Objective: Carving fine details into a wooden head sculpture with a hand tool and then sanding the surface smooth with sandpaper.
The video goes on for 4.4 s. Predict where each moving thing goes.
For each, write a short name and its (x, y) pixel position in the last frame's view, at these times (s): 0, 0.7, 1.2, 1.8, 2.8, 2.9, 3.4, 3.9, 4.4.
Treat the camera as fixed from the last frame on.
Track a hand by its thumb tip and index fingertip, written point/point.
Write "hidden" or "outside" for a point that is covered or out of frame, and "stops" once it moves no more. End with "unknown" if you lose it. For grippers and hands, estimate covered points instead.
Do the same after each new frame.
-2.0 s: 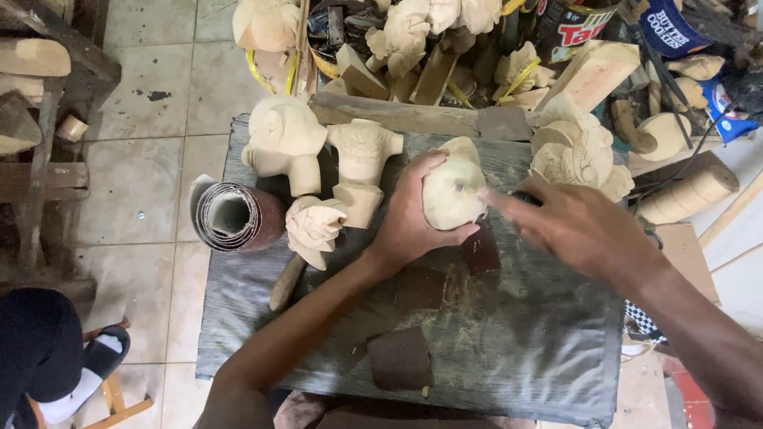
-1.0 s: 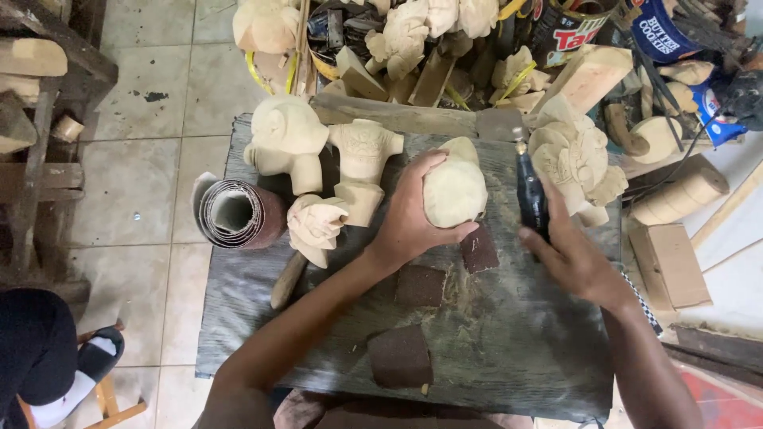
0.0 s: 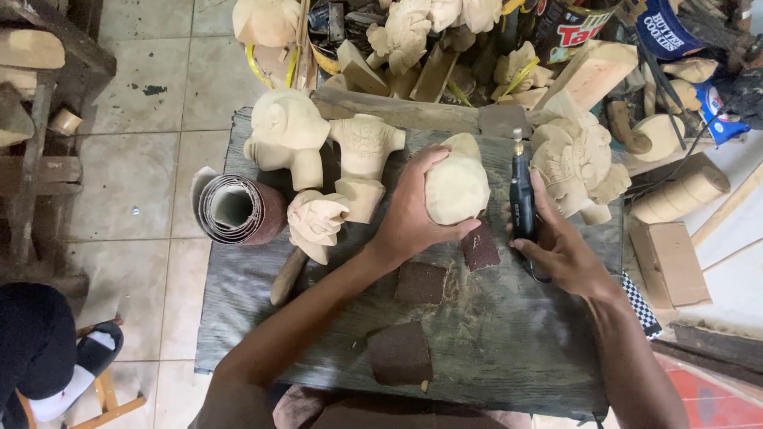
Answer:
black corded rotary tool: (522, 200) (504, 201) (528, 201) (512, 200) hidden hidden hidden (548, 239) (548, 239)
small reddish-brown sandpaper piece: (479, 248) (479, 248) (479, 248) (479, 248) (474, 179) (468, 179) (476, 182) (463, 187) (470, 191)
left hand: (477, 227)/(442, 152) (476, 227)/(442, 151) (476, 225)/(440, 151) (477, 226)/(441, 151) (481, 224)/(438, 148) (478, 232)/(438, 149) (486, 238)/(454, 152) stops
right hand: (518, 245)/(531, 172) (518, 254)/(517, 193) (529, 234)/(544, 174) (515, 247)/(529, 192) (474, 203)/(465, 193) (467, 210)/(453, 188) (462, 211)/(454, 197) (463, 228)/(442, 206) (470, 221)/(459, 200)

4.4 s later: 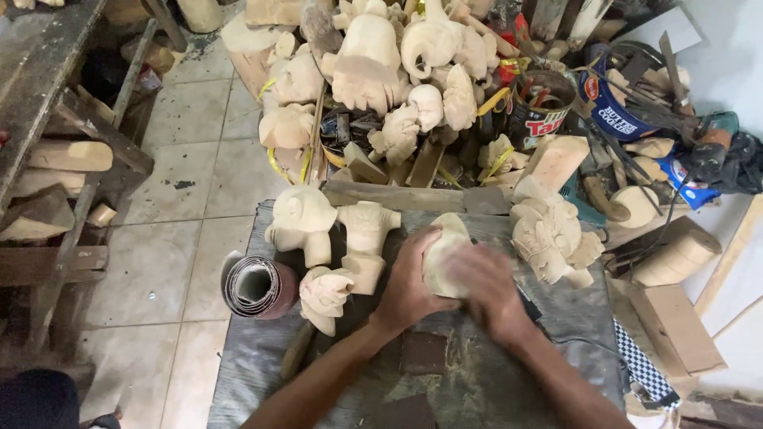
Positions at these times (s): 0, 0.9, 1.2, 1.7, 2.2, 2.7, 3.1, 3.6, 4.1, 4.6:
small reddish-brown sandpaper piece: (454, 265) (472, 248) (470, 247) (469, 245) (466, 246) (468, 252) (461, 261) (466, 254) (472, 255) (476, 249)
right hand: (458, 291)/(446, 272) (476, 260)/(463, 243) (471, 272)/(461, 249) (470, 264)/(462, 247) (471, 264)/(461, 252) (476, 277)/(470, 268) (468, 284)/(460, 267) (465, 274)/(455, 258) (455, 300)/(443, 281) (481, 263)/(472, 249)

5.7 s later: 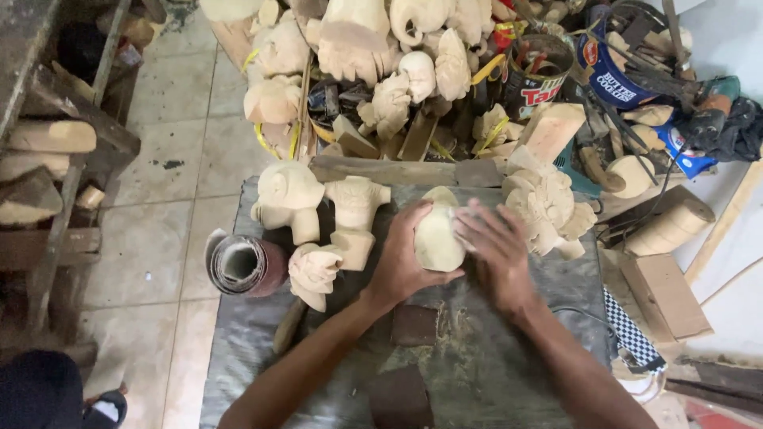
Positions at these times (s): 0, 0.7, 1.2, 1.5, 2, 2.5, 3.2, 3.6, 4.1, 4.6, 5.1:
rounded pale wooden head sculpture: (438, 234) (435, 231) (440, 228) (441, 226) (436, 230) (439, 233) (437, 229) (441, 232) (439, 229) (448, 231) (452, 237)
small reddish-brown sandpaper piece: (463, 225) (455, 227) (446, 241) (446, 236) (448, 229) (465, 222) (457, 229) (468, 226) (456, 231) (489, 244) (500, 230)
left hand: (463, 276)/(428, 206) (462, 274)/(428, 206) (462, 272)/(431, 209) (463, 270)/(430, 207) (451, 283)/(430, 204) (463, 276)/(432, 207) (459, 270)/(432, 203) (464, 271)/(432, 203) (459, 269)/(432, 202) (475, 267)/(430, 200) (440, 283)/(453, 189)
right hand: (467, 246)/(456, 226) (460, 263)/(439, 241) (440, 273)/(430, 254) (440, 271)/(427, 255) (446, 262)/(435, 244) (462, 233)/(457, 227) (456, 253)/(450, 238) (467, 237)/(463, 219) (448, 259)/(442, 248) (493, 253)/(484, 248) (527, 234)/(522, 233)

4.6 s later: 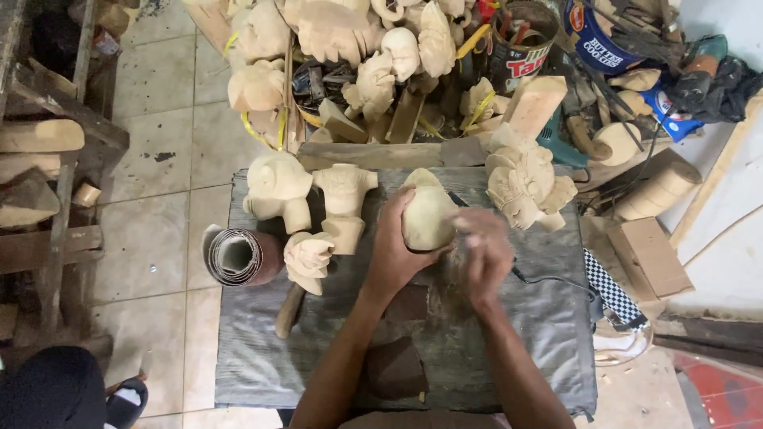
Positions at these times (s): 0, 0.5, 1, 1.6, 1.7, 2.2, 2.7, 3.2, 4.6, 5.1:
rounded pale wooden head sculpture: (428, 214) (432, 221) (426, 225) (416, 223) (419, 223) (424, 219) (427, 234) (419, 215) (425, 223) (429, 224)
small reddish-brown sandpaper piece: (465, 226) (479, 210) (442, 214) (435, 227) (437, 228) (440, 209) (435, 222) (439, 207) (446, 204) (452, 203)
left hand: (454, 247)/(410, 187) (423, 264)/(430, 174) (442, 263)/(426, 191) (416, 270)/(405, 180) (421, 270)/(410, 176) (445, 250)/(409, 189) (447, 264)/(442, 190) (441, 236)/(409, 176) (448, 249)/(431, 183) (448, 247)/(426, 185)
right hand: (469, 234)/(461, 230) (504, 212)/(500, 212) (442, 229)/(436, 217) (426, 245)/(425, 221) (423, 244)/(425, 220) (441, 229)/(432, 213) (443, 245)/(431, 230) (440, 223)/(435, 214) (451, 228)/(443, 226) (457, 213)/(451, 201)

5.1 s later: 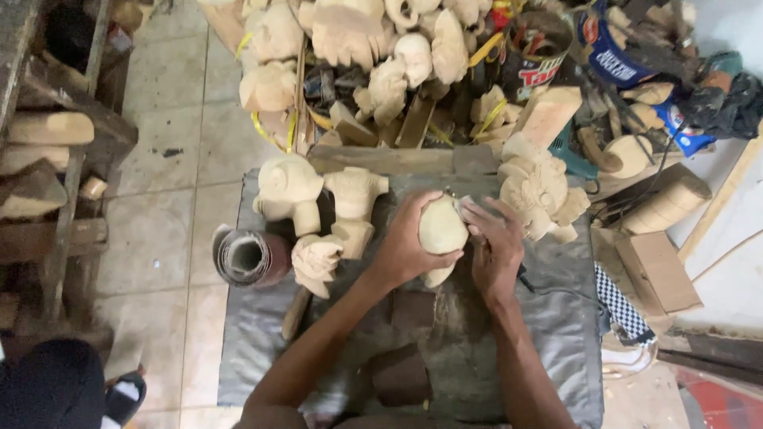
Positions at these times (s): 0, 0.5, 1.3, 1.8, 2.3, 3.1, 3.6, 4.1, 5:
small reddish-brown sandpaper piece: (466, 212) (467, 209) (459, 213) (455, 229) (463, 219) (457, 218) (455, 223) (447, 225) (444, 227)
right hand: (471, 222)/(464, 210) (470, 224)/(462, 214) (460, 231)/(454, 220) (450, 242)/(450, 239) (455, 227)/(451, 221) (452, 234)/(450, 223) (449, 246)/(442, 238) (449, 251)/(441, 239) (442, 246)/(435, 244)

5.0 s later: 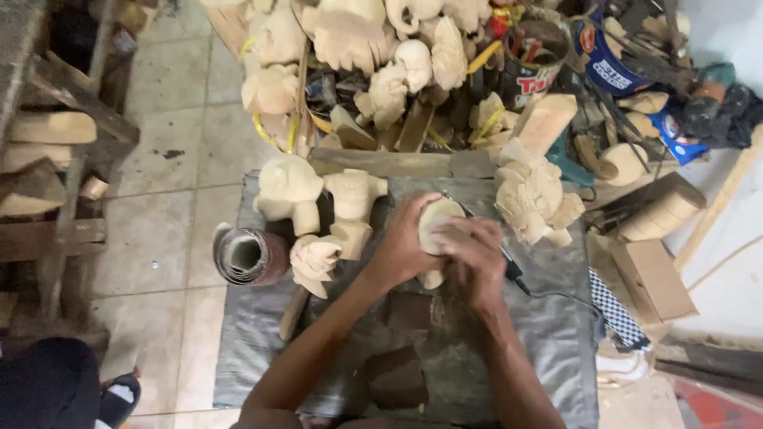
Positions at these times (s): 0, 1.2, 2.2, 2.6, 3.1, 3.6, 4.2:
small reddish-brown sandpaper piece: (442, 228) (430, 230) (441, 216) (432, 231) (440, 218) (447, 200) (439, 234)
right hand: (441, 246)/(434, 244) (439, 254)/(426, 247) (451, 229)/(441, 218) (442, 255)/(428, 243) (451, 219)/(439, 208) (458, 224)/(442, 211) (456, 256)/(441, 245)

